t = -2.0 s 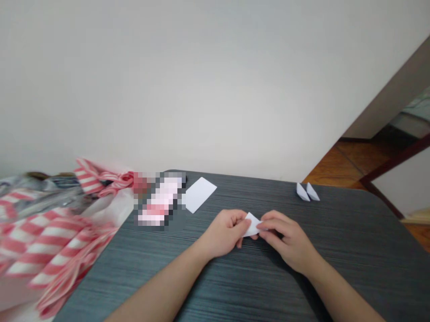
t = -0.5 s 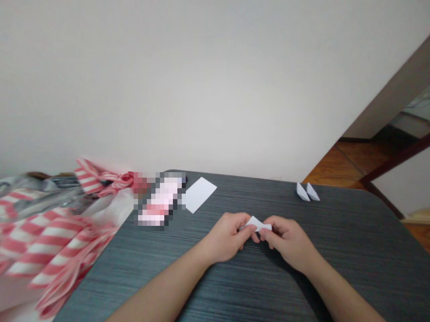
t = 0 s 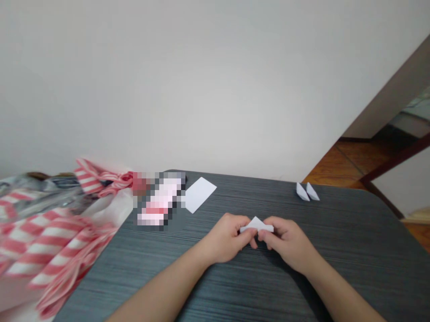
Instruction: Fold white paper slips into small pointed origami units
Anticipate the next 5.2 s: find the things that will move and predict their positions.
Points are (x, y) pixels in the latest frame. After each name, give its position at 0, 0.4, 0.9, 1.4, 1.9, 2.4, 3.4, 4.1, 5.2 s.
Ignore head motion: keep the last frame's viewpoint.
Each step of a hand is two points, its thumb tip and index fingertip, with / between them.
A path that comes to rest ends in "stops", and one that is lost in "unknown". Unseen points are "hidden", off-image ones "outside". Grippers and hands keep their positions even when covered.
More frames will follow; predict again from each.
left hand: (256, 231)/(258, 245) (257, 228)/(255, 243) (256, 225)/(255, 241) (253, 222)/(251, 236) (257, 230)/(257, 240) (257, 230)/(254, 225) (253, 221)/(255, 228) (254, 219)/(254, 226) (255, 229)/(260, 231)
right hand: (260, 232)/(260, 240) (263, 229)/(264, 239) (264, 228)/(265, 238) (266, 224)/(267, 236) (262, 229)/(264, 241) (260, 231)/(259, 238) (266, 228)/(262, 229) (268, 227)/(259, 221) (265, 225)/(262, 228)

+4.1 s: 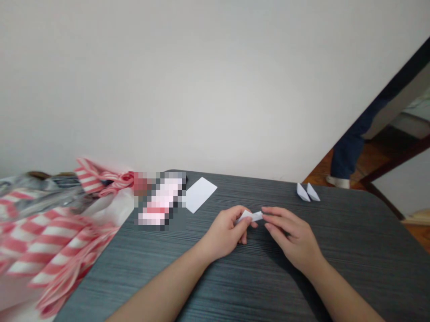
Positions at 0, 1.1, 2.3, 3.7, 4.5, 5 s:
folded white paper slip: (251, 216) (256, 221) (256, 224) (253, 226) stops
left hand: (254, 218)/(254, 225) (255, 227)/(260, 230) (257, 228)/(261, 233) (260, 233)/(262, 231) (258, 229)/(261, 235) (260, 227)/(259, 240)
right hand: (269, 225)/(259, 219) (265, 223)/(262, 226) (269, 220)/(265, 228) (268, 223)/(263, 232) (262, 225)/(263, 234) (260, 226)/(259, 231)

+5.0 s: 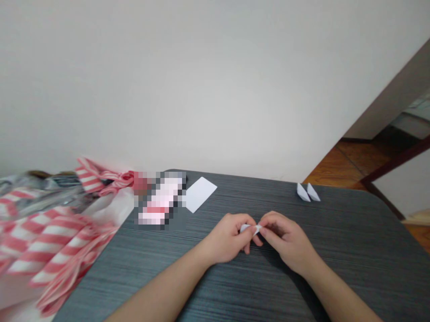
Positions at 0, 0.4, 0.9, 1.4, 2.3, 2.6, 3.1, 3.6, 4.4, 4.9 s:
folded white paper slip: (250, 228) (251, 237) (252, 236) (252, 238) (252, 238) (253, 236) (252, 239) (260, 245) (259, 222) (256, 225)
left hand: (260, 228)/(260, 241) (260, 229)/(258, 239) (259, 226)/(257, 240) (259, 229)/(258, 243) (260, 232)/(258, 244) (259, 232)/(257, 243) (251, 216)/(255, 228) (255, 240)/(261, 241) (254, 230)/(259, 235) (257, 228)/(258, 230)
right hand: (261, 228)/(259, 232) (263, 231)/(259, 238) (265, 228)/(261, 231) (260, 232)/(263, 244) (261, 233)/(263, 245) (260, 230)/(263, 243) (263, 228)/(265, 237) (258, 231)/(264, 243) (268, 220)/(267, 229) (266, 223)/(264, 231)

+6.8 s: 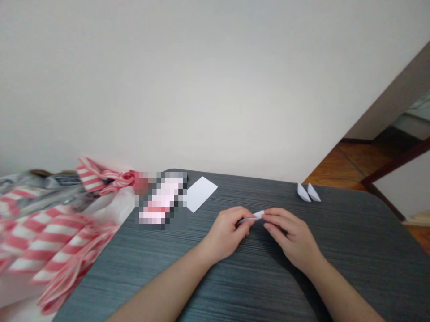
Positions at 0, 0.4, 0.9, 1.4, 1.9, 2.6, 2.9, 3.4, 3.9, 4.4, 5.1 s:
folded white paper slip: (256, 216) (258, 221) (259, 222) (258, 221) (254, 226) (252, 225) (252, 226) (251, 227) (252, 233) stops
left hand: (254, 220)/(257, 227) (254, 225)/(260, 230) (254, 225)/(263, 230) (256, 226)/(263, 230) (259, 232)/(262, 221) (256, 230)/(261, 233) (256, 232)/(259, 235) (259, 227)/(259, 238) (261, 225)/(259, 236) (260, 224)/(258, 237) (263, 227)/(259, 241)
right hand: (268, 225)/(259, 221) (266, 224)/(263, 226) (268, 222)/(264, 228) (267, 222)/(264, 227) (267, 223)/(264, 231) (263, 225)/(263, 229) (263, 226)/(264, 238) (261, 227)/(259, 233) (265, 228)/(262, 236) (265, 227)/(260, 234) (263, 231)/(265, 244)

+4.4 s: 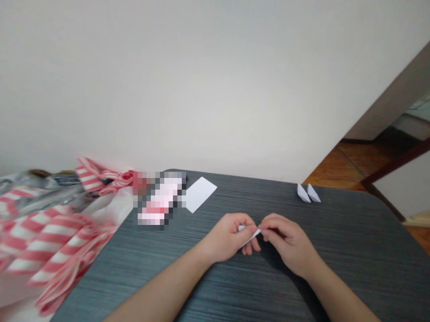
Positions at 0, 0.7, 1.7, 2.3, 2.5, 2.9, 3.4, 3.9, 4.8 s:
folded white paper slip: (252, 235) (254, 237) (256, 233) (257, 227) (258, 224) (258, 222) (260, 218) (259, 223) (254, 235)
right hand: (264, 230)/(260, 236) (263, 233)/(264, 246) (267, 231)/(271, 243) (268, 227)/(270, 239) (268, 225)/(272, 238) (269, 224)/(271, 238) (273, 221)/(276, 234) (271, 225)/(274, 238) (264, 231)/(265, 241)

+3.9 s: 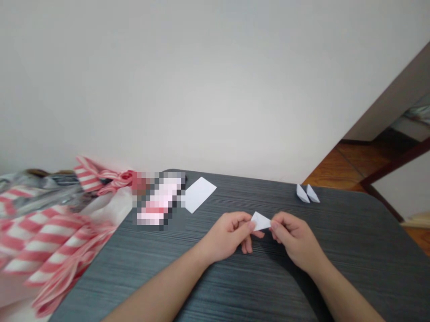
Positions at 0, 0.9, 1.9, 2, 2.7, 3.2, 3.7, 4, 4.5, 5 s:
folded white paper slip: (259, 222) (255, 234) (257, 229) (258, 230) (259, 228) (259, 226) (260, 228) (258, 224) stops
left hand: (259, 223)/(261, 233) (261, 224)/(259, 231) (257, 228)/(260, 225) (257, 229)/(260, 227) (264, 239)/(263, 233) (261, 232)/(264, 226) (258, 229)/(262, 223) (255, 223)/(257, 215) (258, 228)/(255, 214) (259, 232)/(258, 230)
right hand: (272, 224)/(275, 237) (264, 229)/(265, 240) (266, 221)/(270, 233) (266, 222)/(266, 232) (258, 230)/(261, 226) (263, 229)/(261, 227) (265, 228)/(255, 220) (269, 226)/(256, 223) (261, 229)/(259, 215) (259, 232)/(263, 243)

